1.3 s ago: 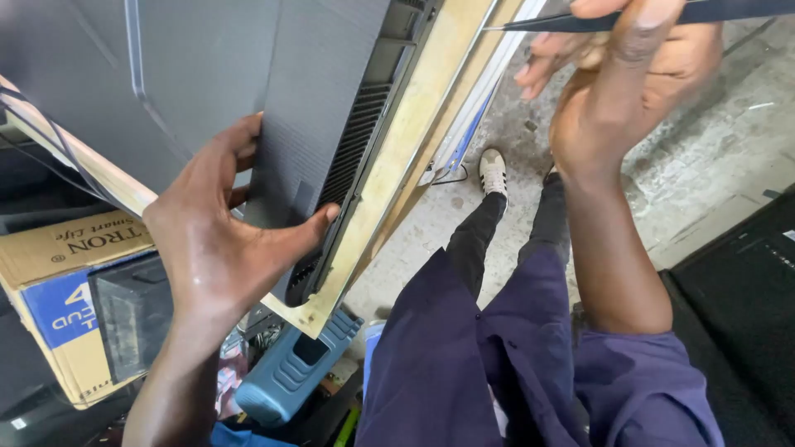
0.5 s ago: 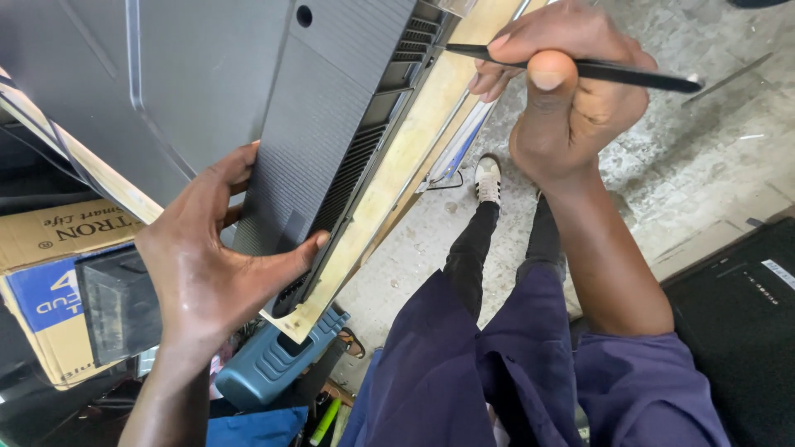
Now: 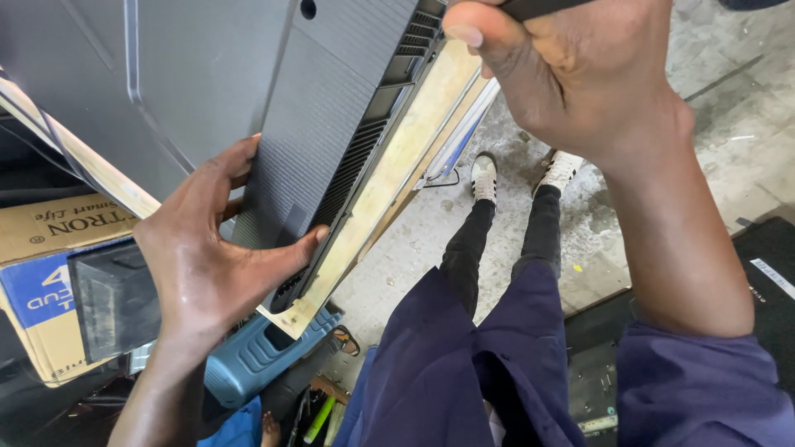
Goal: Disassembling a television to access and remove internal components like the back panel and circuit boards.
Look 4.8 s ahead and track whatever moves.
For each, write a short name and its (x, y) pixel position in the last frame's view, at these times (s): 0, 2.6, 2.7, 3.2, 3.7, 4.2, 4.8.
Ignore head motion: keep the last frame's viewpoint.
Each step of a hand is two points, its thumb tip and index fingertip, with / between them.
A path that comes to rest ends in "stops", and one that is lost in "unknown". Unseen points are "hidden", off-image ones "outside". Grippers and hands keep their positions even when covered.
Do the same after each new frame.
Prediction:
black tweezers: (537, 7) outside outside (584, 54) outside outside outside
long black TV back cover with green circuit board: (325, 124) (355, 62) (353, 63) (347, 70) (346, 70) (355, 49) (353, 51)
right hand: (466, 18)/(524, 61) outside outside (551, 53)/(501, 47) (522, 1)/(479, 38) outside outside

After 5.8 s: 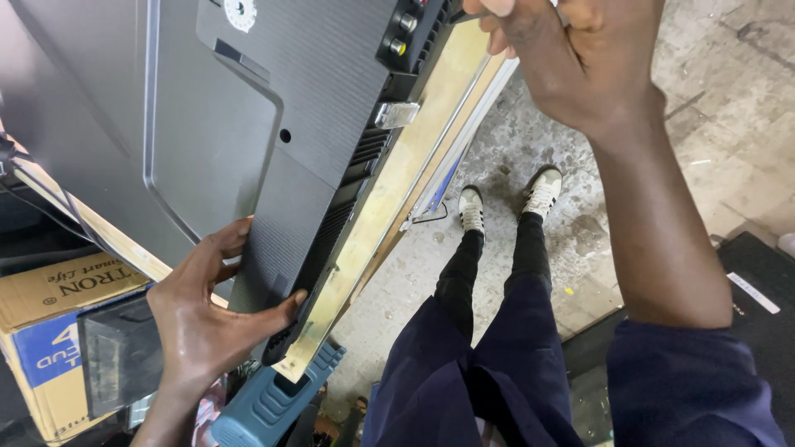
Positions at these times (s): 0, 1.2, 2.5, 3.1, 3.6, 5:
black tweezers: hidden (637, 65) outside outside outside outside
long black TV back cover with green circuit board: (325, 137) outside outside outside outside outside
left hand: (294, 290)/(244, 221) (323, 267)/(264, 209) outside outside outside (351, 193)/(274, 130)

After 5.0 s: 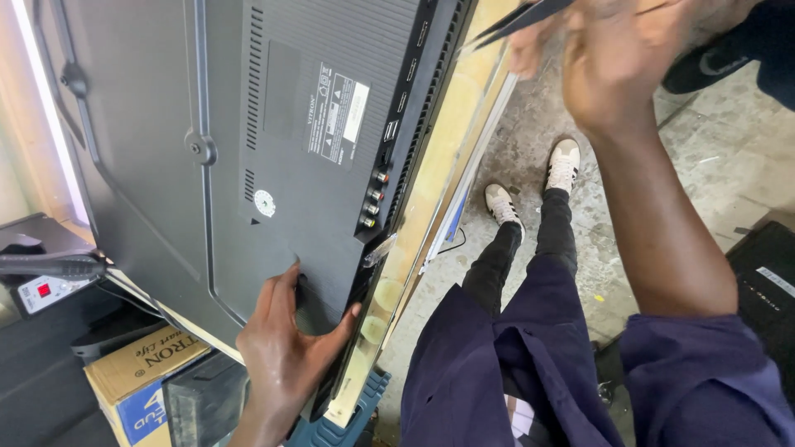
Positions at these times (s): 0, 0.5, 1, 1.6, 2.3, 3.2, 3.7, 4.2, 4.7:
black tweezers: (522, 19) hidden hidden (532, 339) (588, 371) (576, 357) (580, 352) (566, 343) (550, 344)
long black TV back cover with green circuit board: (335, 149) (340, 141) (340, 149) (312, 148) (303, 152) (305, 149) (293, 178) (285, 189) (246, 231)
left hand: (358, 307)/(299, 267) (357, 306)/(298, 265) (354, 306)/(301, 260) (350, 304)/(301, 259) (350, 293)/(303, 256) (356, 287)/(305, 247) (342, 306)/(291, 264) (345, 309)/(294, 267) (308, 350)/(265, 297)

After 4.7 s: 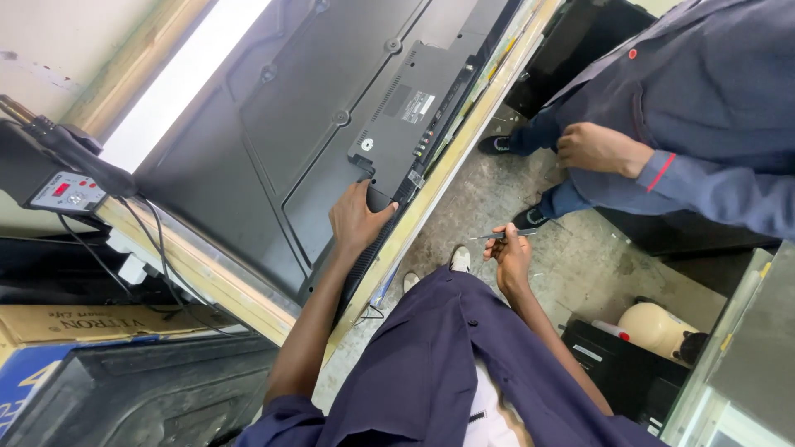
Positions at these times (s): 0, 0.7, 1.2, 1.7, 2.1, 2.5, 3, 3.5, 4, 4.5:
black tweezers: (504, 235) (435, 192) (433, 142) (425, 127) (374, 102) (360, 106) (363, 113) (346, 119) (355, 113) (362, 121)
long black TV back cover with green circuit board: (412, 122) (383, 215) (369, 192) (322, 156) (313, 127) stops
left hand: (397, 204)/(369, 182) (375, 326)/(343, 299) (353, 294)/(336, 269) (292, 216)/(276, 233) (251, 187)/(268, 186) (252, 178)/(257, 179) (255, 180)/(259, 183) stops
right hand: (513, 224)/(495, 231) (420, 166)/(421, 174) (412, 145)/(401, 139) (418, 107)/(411, 137) (375, 94)/(376, 112) (356, 109)/(359, 119) (361, 116)/(354, 120) (338, 119)/(344, 125) (349, 115)/(349, 123) (358, 125)/(352, 126)

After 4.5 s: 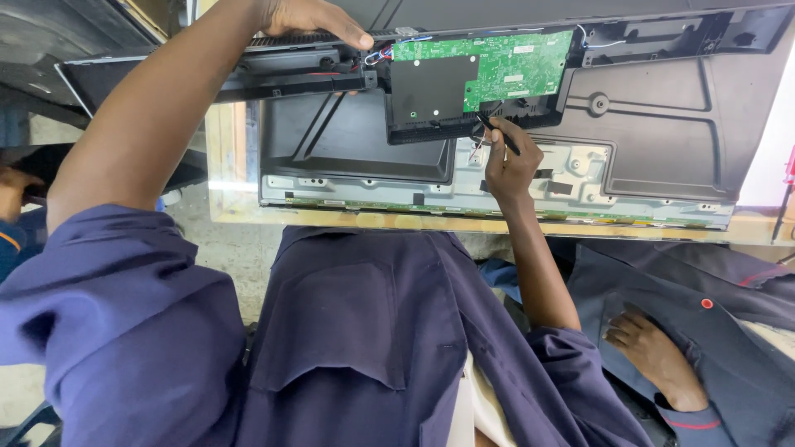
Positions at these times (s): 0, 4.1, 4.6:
black tweezers: (501, 134) (556, 117) (589, 131)
long black TV back cover with green circuit board: (466, 75) (465, 75) (495, 46)
left hand: (365, 52)/(368, 37) (363, 64)/(367, 60) (371, 99)/(385, 49)
right hand: (495, 134)/(491, 123) (592, 106)/(555, 115) (601, 103)/(588, 102)

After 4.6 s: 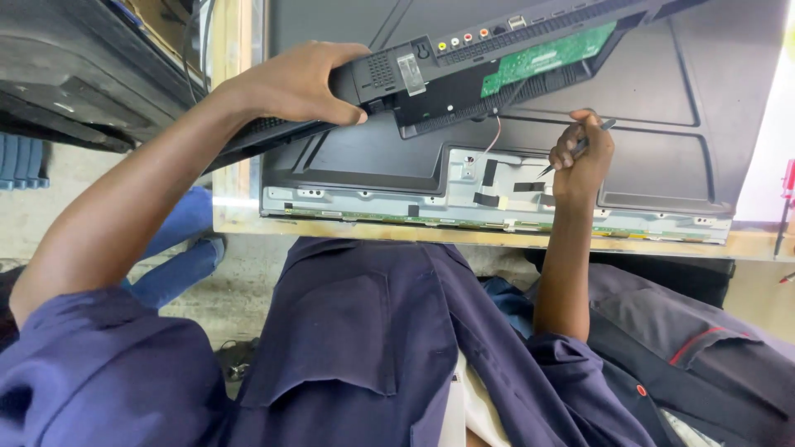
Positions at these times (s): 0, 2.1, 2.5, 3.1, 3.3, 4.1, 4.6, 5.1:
black tweezers: (578, 148) hidden outside outside outside outside (22, 152) (399, 249)
long black TV back cover with green circuit board: (478, 68) (128, 40) (51, 77) (97, 94) (120, 86) (143, 79) (114, 90) (114, 90)
left hand: (363, 117)/(377, 72) outside unknown

